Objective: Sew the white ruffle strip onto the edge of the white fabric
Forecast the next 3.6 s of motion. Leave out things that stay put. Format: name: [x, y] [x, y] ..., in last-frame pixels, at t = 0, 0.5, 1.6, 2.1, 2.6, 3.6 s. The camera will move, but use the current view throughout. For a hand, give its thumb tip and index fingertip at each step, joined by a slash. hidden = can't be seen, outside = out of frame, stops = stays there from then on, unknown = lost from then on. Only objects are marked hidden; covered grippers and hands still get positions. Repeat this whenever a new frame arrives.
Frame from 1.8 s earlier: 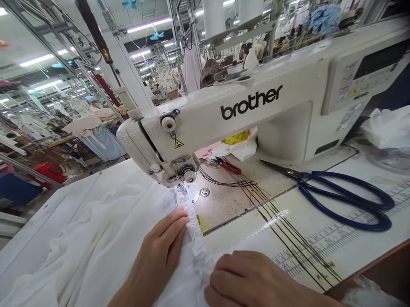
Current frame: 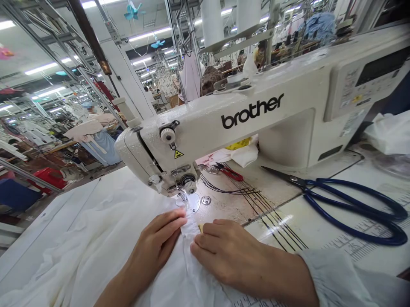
large white fabric: [106, 243] [96, 239] [110, 232] [118, 225] [102, 235] outside
white ruffle strip: [191, 235] [189, 239] [192, 238] [194, 240] [190, 235] [232, 283]
left hand: [177, 229]/[189, 221] [175, 211]/[184, 205] [180, 240]/[188, 224] [183, 233]/[193, 221] [182, 222]/[190, 211] [143, 244]/[148, 230]
right hand: [201, 253]/[203, 257] [195, 230]/[198, 233] [202, 284]/[210, 284] [206, 269]/[207, 271] [206, 257]/[203, 261] [219, 286]/[221, 285]

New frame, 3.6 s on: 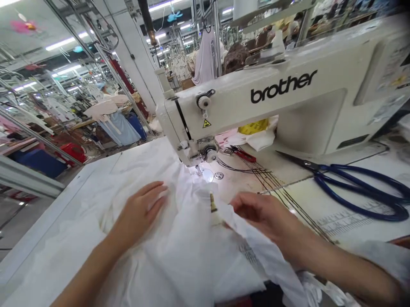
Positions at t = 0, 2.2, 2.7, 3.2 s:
large white fabric: [131, 237] [98, 280] [90, 291] [81, 303]
white ruffle strip: [240, 226] [208, 269] [216, 286] [225, 305]
left hand: [165, 199]/[167, 191] [224, 281]/[210, 264] unknown

